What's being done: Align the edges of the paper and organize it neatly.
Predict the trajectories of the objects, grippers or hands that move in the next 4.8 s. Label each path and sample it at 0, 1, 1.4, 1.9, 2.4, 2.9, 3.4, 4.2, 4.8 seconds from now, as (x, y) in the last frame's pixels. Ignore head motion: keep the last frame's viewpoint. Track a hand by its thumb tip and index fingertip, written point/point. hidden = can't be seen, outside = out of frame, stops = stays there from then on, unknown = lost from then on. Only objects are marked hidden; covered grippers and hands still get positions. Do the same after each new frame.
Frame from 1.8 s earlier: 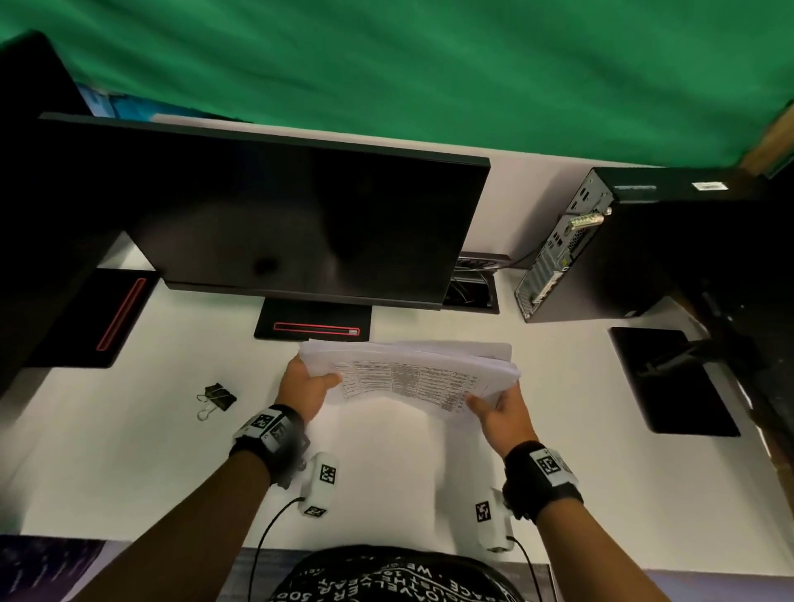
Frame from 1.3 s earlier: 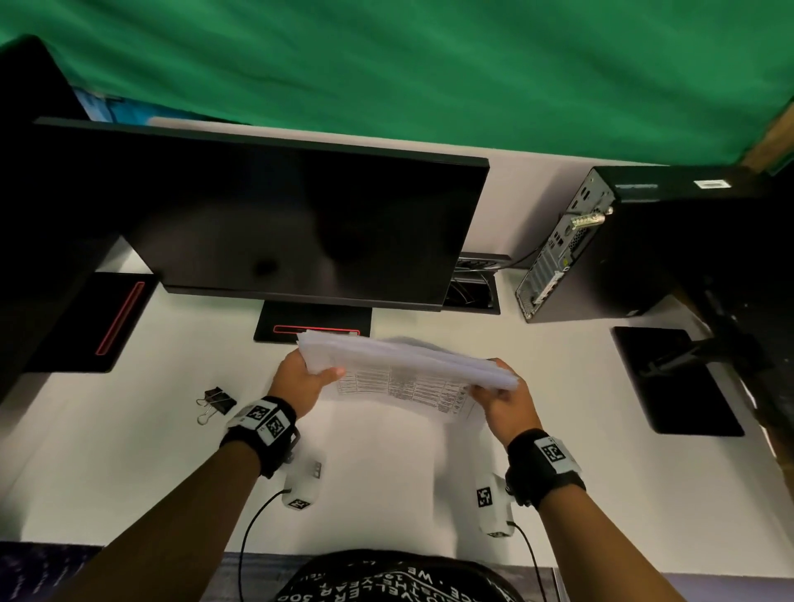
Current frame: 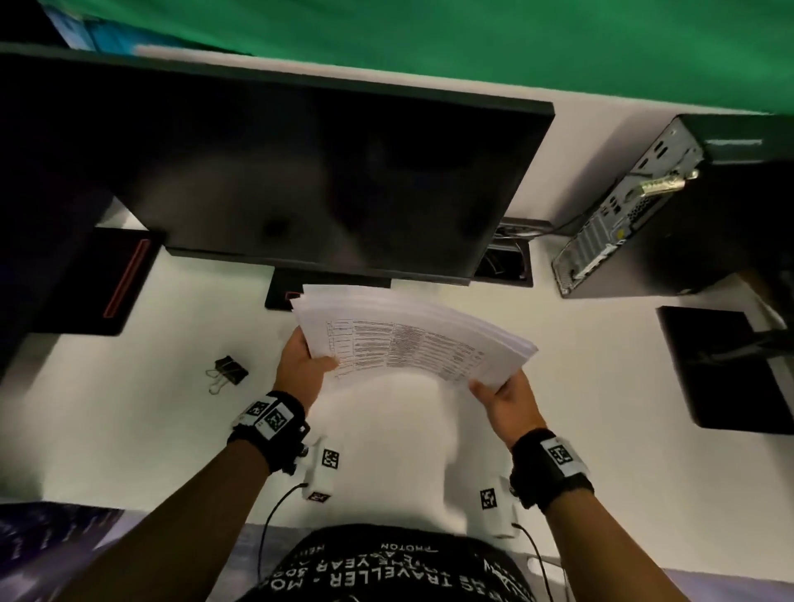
stack of printed paper: (412, 340) (419, 323) (411, 326) (416, 330) stops
left hand: (338, 364)/(333, 325) (342, 327)/(323, 301) (328, 278)/(331, 298) (324, 279)/(339, 288) (328, 283)/(341, 284) (317, 288)/(342, 283) (317, 293)/(342, 283) (315, 287)/(339, 280) (337, 317)/(332, 284)
right hand: (469, 379)/(472, 352) (480, 346)/(482, 330) (505, 315)/(496, 318) (525, 326)/(507, 309) (522, 319)/(508, 310) (531, 330)/(510, 307) (525, 322)/(508, 309) (524, 321)/(511, 309) (508, 345)/(523, 306)

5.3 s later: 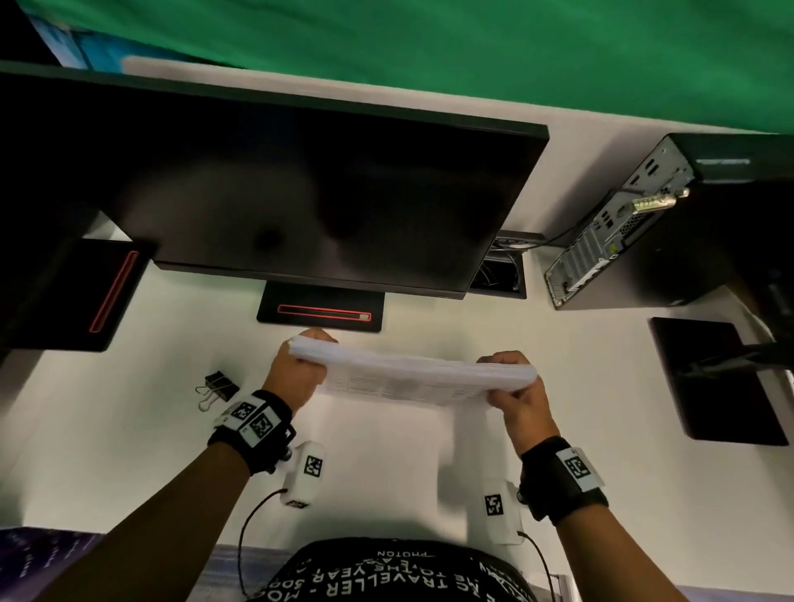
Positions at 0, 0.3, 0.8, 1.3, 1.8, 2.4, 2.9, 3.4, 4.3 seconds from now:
stack of printed paper: (409, 375) (409, 356) (429, 342) (403, 347) (418, 353) (414, 340) (413, 339) (414, 337) (418, 321)
left hand: (329, 365)/(335, 359) (339, 342)/(306, 303) (375, 323)/(363, 277) (360, 366)/(353, 331) (356, 339)/(357, 314) (374, 328)/(351, 300) (333, 274)/(356, 300) (320, 268)/(350, 302) (369, 322)/(356, 292)
right hand: (489, 402)/(487, 373) (482, 364)/(484, 347) (492, 314)/(575, 257) (452, 373)/(466, 344) (470, 358)/(474, 334) (468, 344)/(484, 316) (506, 313)/(473, 312) (509, 309)/(483, 297) (460, 331)/(461, 313)

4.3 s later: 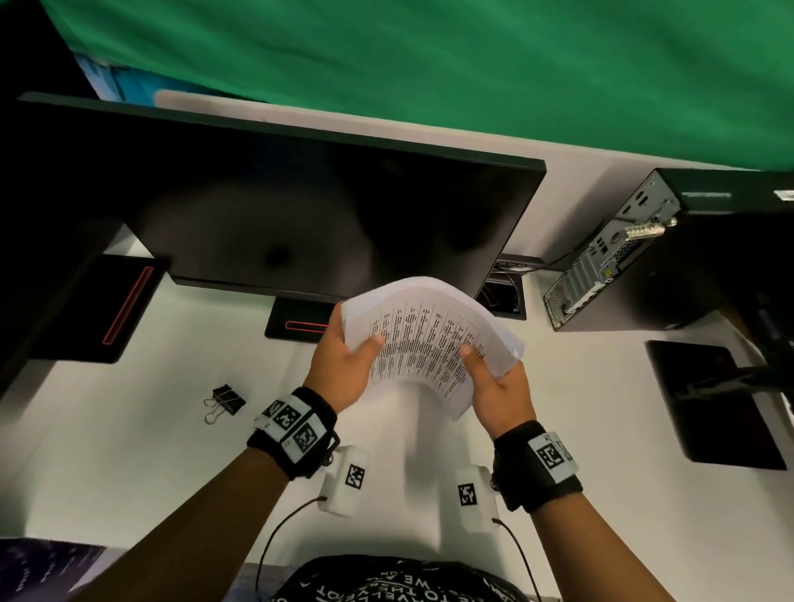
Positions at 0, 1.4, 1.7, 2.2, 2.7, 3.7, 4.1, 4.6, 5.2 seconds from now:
stack of printed paper: (423, 338) (428, 350) (422, 347) (421, 352) (421, 350) (420, 344) (422, 350) (418, 348) (422, 354)
left hand: (377, 337)/(365, 309) (370, 341)/(358, 317) (361, 350)/(345, 322) (365, 364)/(350, 334) (360, 370)/(346, 340) (366, 331)/(353, 310) (365, 375)/(348, 344) (363, 372)/(353, 348) (368, 331)/(354, 300)
right hand: (464, 348)/(464, 331) (467, 354)/(470, 339) (464, 355)/(465, 340) (481, 352)/(485, 330) (465, 374)/(467, 358) (456, 377)/(460, 364) (446, 404)/(448, 386) (448, 405)/(449, 401) (474, 363)/(479, 345)

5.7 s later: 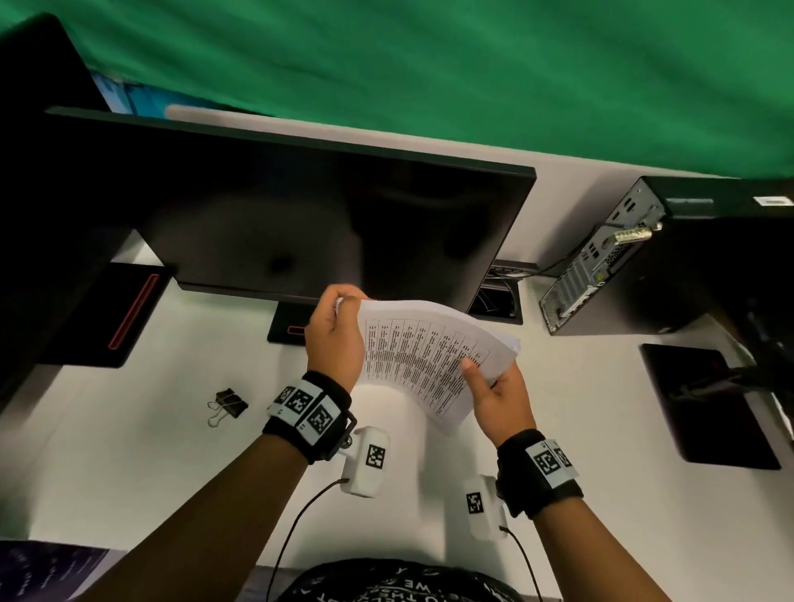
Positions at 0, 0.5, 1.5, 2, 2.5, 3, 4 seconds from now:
left hand: (351, 296)/(366, 302) (349, 290)/(366, 295) (357, 324)/(365, 311) (366, 342)/(367, 322) (349, 294)/(360, 318) (369, 308)/(358, 303) (360, 350)/(355, 323)
right hand: (463, 360)/(470, 346) (502, 333)/(476, 329) (485, 342)/(492, 329) (473, 350)/(479, 337) (500, 321)/(477, 331) (489, 336)/(498, 321) (471, 368)/(484, 350)

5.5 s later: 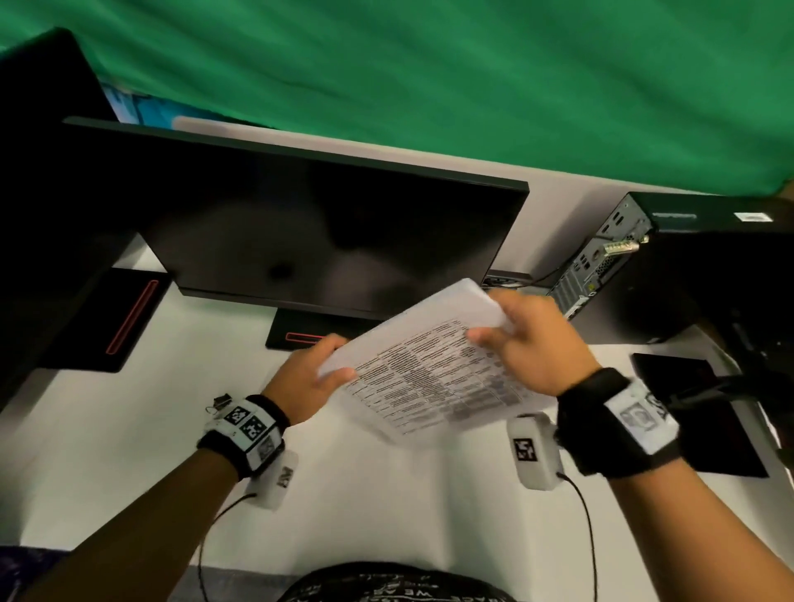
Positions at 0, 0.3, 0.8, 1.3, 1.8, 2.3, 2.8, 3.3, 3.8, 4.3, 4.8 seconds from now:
stack of printed paper: (437, 365) (420, 379) (414, 373) (417, 374) (417, 374) (415, 373) (418, 365) (412, 365) (417, 363) stops
left hand: (353, 368)/(356, 353) (342, 332)/(342, 314) (350, 356)/(328, 338) (331, 327)/(338, 339) (335, 329)/(350, 334) (345, 360)/(338, 335) (374, 328)/(377, 318) (347, 308)/(350, 296) (370, 336)/(358, 321) (374, 345)/(363, 329) (358, 309)/(362, 318)
right hand: (468, 328)/(469, 319) (498, 356)/(493, 335) (473, 385)/(473, 370) (492, 364)/(487, 363) (506, 365)/(485, 360) (506, 364)/(487, 363) (407, 342)/(407, 321) (470, 336)/(467, 307) (459, 365)/(464, 346) (451, 375)/(464, 358) (491, 330)/(480, 345)

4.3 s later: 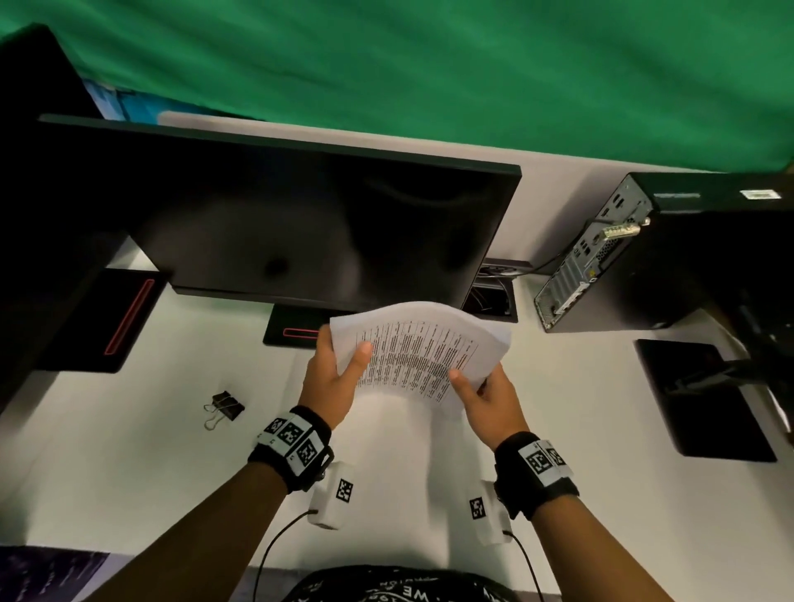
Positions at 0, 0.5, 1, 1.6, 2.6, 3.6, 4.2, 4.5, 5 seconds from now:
stack of printed paper: (416, 353) (415, 357) (413, 353) (410, 347) (409, 352) (404, 337) (411, 346) stops
left hand: (368, 339)/(356, 323) (349, 303)/(354, 312) (358, 341)/(348, 311) (358, 350)/(343, 328) (349, 358)/(336, 335) (351, 300)/(344, 287) (344, 305)/(357, 304) (341, 300)/(360, 303) (348, 329)/(348, 311)
right hand: (447, 367)/(461, 349) (486, 320)/(476, 336) (465, 353)/(479, 322) (459, 360)/(468, 343) (449, 368)/(472, 340) (461, 328)/(460, 309) (486, 319)/(459, 341) (491, 323)/(457, 330) (478, 325)/(471, 321)

